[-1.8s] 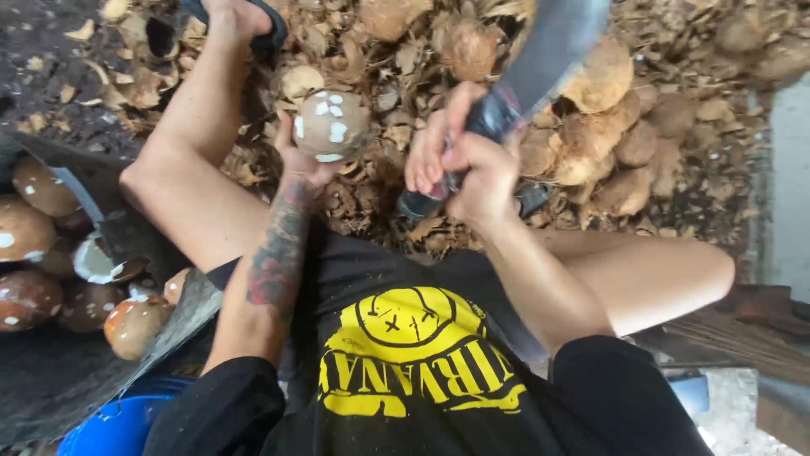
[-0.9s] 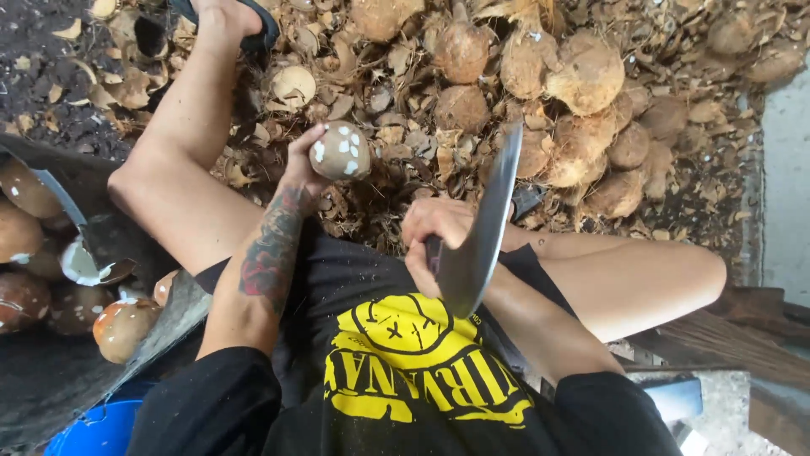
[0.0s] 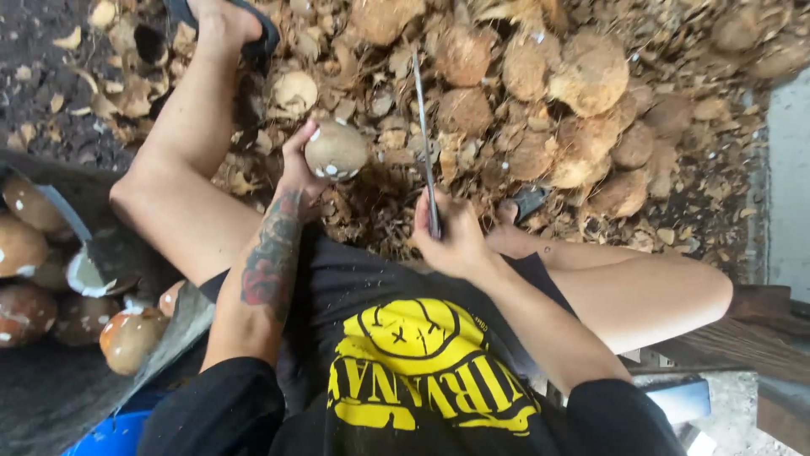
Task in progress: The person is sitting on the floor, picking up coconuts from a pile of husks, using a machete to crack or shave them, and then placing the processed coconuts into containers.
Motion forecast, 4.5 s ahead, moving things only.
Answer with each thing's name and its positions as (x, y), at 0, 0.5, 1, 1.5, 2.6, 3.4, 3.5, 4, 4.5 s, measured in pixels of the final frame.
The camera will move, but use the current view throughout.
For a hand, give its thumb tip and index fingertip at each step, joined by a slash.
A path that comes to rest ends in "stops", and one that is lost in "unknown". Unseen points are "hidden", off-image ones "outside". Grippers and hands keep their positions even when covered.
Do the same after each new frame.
curved machete: (427, 162) (409, 161) (387, 179) (423, 166) (428, 145) (288, 285) (288, 285) hidden hidden
shelled coconut with white patches: (335, 149) (342, 155) (343, 145) (359, 154) (353, 160) (17, 249) (20, 278) (160, 303) (148, 302)
left hand: (303, 119)/(328, 116) (308, 115)/(348, 117) (322, 116)/(348, 122) (328, 112)/(358, 112) (326, 123)/(350, 131) outside/(31, 328) (14, 349)/(30, 356) (98, 341)/(77, 351) outside
right hand: (415, 220)/(420, 222) (408, 211)/(421, 205) (410, 213)/(412, 199) (420, 205)/(426, 199) (433, 182)/(445, 155) (60, 275)/outside (68, 294)/(10, 253) (185, 309)/(141, 292) (29, 226)/(2, 209)

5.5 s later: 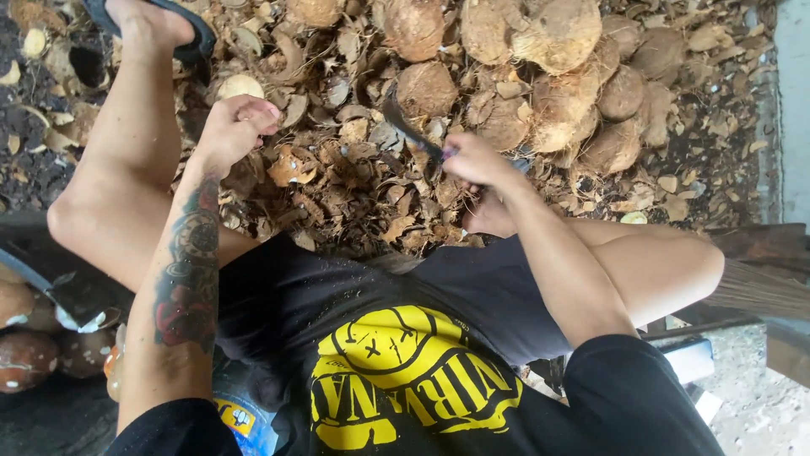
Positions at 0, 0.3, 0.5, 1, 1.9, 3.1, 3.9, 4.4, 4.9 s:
curved machete: (415, 137) (538, 53) (589, 72) (529, 91) (436, 203) hidden (438, 190) stops
brown fibrous coconut: (427, 90) (427, 90) (435, 92) (370, 127) (310, 169) (322, 185) (364, 176) (325, 158) (307, 159)
left hand: (277, 115)/(275, 109) (405, 110)/(392, 74) (439, 121)/(412, 66) (337, 98)/(349, 97) (272, 131)/(304, 138) (294, 139)/(341, 133) (336, 176)/(376, 126) (302, 116)/(343, 119) (270, 143)/(311, 132)
right hand: (451, 163)/(450, 158) (531, 102)/(541, 83) (559, 92)/(577, 75) (494, 149)/(499, 153) (397, 218)/(397, 222) (360, 93)/(358, 166) unknown

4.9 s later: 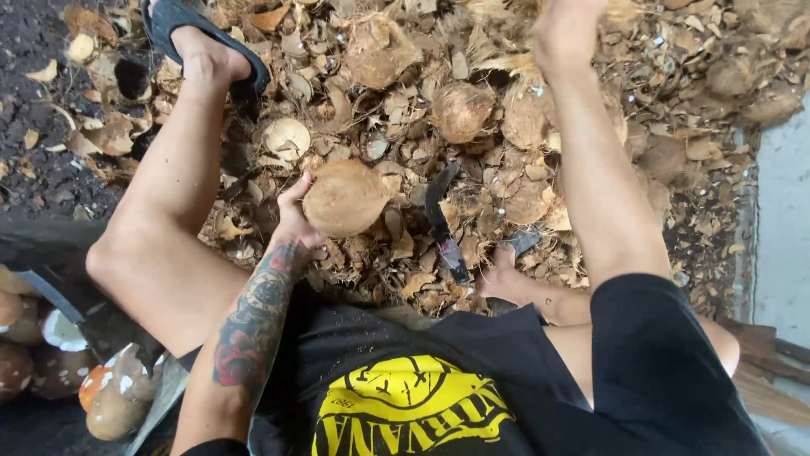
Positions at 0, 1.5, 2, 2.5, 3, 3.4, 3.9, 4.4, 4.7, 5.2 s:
curved machete: (439, 223) (500, 182) (400, 251) (418, 252) (382, 257) (376, 252) (466, 300) (502, 269) (390, 263) (384, 256)
brown fibrous coconut: (344, 198) (337, 210) (336, 206) (334, 210) (343, 217) (337, 211) (336, 208) (334, 215) (328, 206) (329, 202)
left hand: (306, 173)/(342, 167) (294, 184)/(330, 176) (301, 181)/(326, 171) (291, 183)/(324, 171) (317, 191)/(339, 184) (313, 190)/(334, 183) (317, 191)/(320, 175) (295, 187)/(328, 180) (287, 186)/(316, 173) (294, 185)/(326, 172)

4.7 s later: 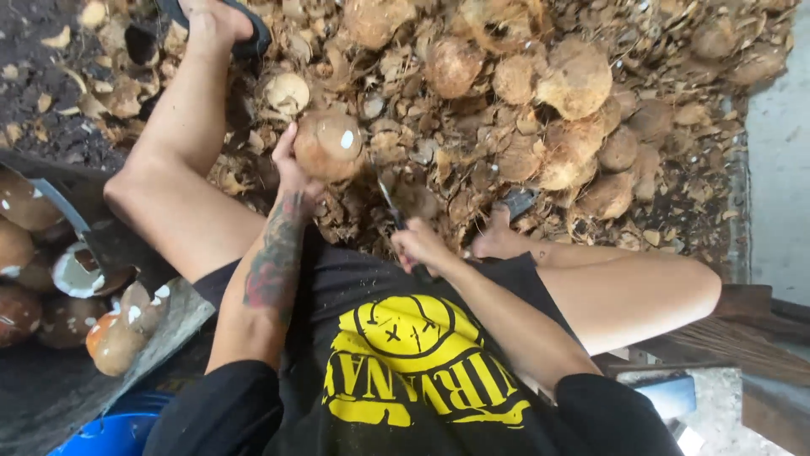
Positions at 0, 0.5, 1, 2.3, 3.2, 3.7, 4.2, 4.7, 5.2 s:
curved machete: (390, 205) (383, 191) (417, 151) (583, 256) (391, 177) (384, 201) (403, 202) (374, 185) (473, 263)
brown fibrous coconut: (330, 147) (330, 143) (335, 140) (332, 151) (339, 162) (328, 155) (346, 158) (344, 154) (340, 158)
left hand: (291, 122)/(319, 115) (298, 122)/(328, 116) (305, 126)/(327, 114) (297, 114)/(332, 117) (307, 122)/(338, 125) (296, 129)/(323, 124) (323, 123)/(341, 127) (321, 120)/(343, 125) (313, 128)/(334, 134)
right hand: (400, 240)/(401, 236) (397, 225)/(399, 233) (385, 256)/(394, 265) (419, 221)/(421, 223) (412, 232)/(412, 237) (401, 237)/(400, 238) (409, 229)/(410, 215) (402, 226)/(400, 206) (403, 220)/(401, 219)

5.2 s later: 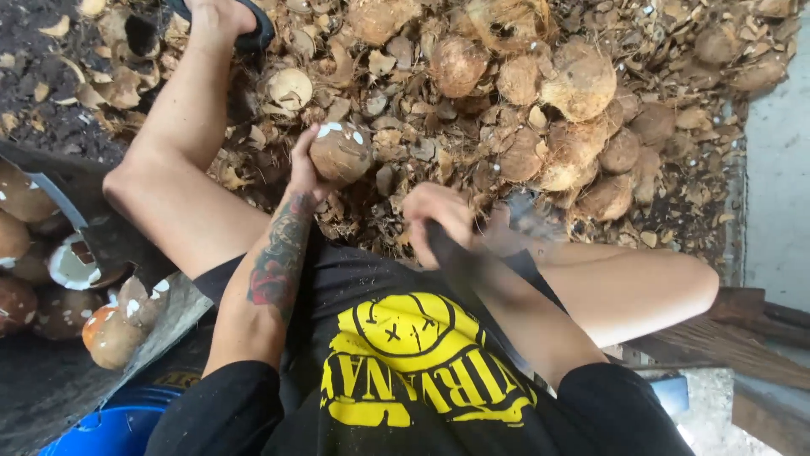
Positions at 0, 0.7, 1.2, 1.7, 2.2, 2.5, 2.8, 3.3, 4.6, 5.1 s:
curved machete: (475, 260) (417, 204) (406, 202) (373, 178) (374, 183) (431, 150) (385, 187) (547, 208) (373, 182) (360, 192)
brown fibrous coconut: (340, 152) (337, 148) (329, 142) (334, 144) (332, 151) (343, 155) (339, 152) (337, 147) (335, 146) (331, 136)
left hand: (315, 120)/(335, 127) (305, 120)/(330, 120) (296, 121)/(322, 113) (310, 116)/(328, 119) (309, 121)/(331, 122) (318, 123)/(340, 124) (318, 122)/(341, 126) (304, 116)/(331, 121) (316, 118)/(336, 125) (300, 110)/(328, 100)
right hand: (405, 215)/(403, 215) (413, 236)/(413, 231) (403, 224)/(405, 222) (398, 218)/(393, 218) (405, 226)/(404, 221) (415, 218)/(420, 224) (402, 229)/(401, 230) (406, 214)/(412, 217) (394, 223)/(400, 220) (368, 247)/(372, 244)

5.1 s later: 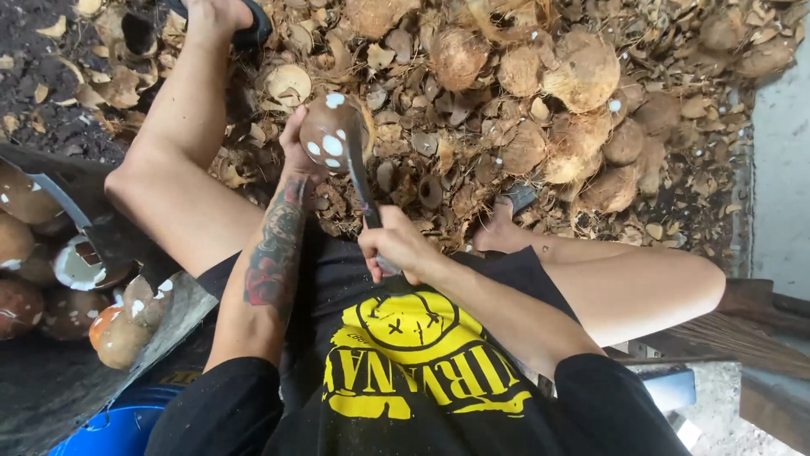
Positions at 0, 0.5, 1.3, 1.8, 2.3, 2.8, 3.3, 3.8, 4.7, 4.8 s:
curved machete: (362, 190) (386, 185) (416, 175) (412, 170) (396, 189) (415, 198) (384, 181) (567, 246) (422, 175) (444, 145)
brown fibrous coconut: (333, 133) (336, 140) (329, 141) (338, 144) (341, 152) (336, 143) (342, 149) (334, 137) (336, 140) (330, 142)
left hand: (302, 107)/(330, 97) (308, 109)/(337, 112) (294, 118)/(318, 114) (308, 115)/(333, 114) (312, 119)/(336, 119) (305, 112)/(334, 113) (317, 112)/(339, 118) (301, 106)/(330, 107) stops
right hand: (370, 245)/(375, 242) (400, 225)/(404, 225) (415, 225)/(417, 223) (414, 220)/(415, 225) (406, 232)/(411, 235) (411, 229)/(411, 227) (401, 219)/(406, 227) (414, 226)/(423, 227) (425, 221)/(429, 222) (421, 219)/(429, 223)

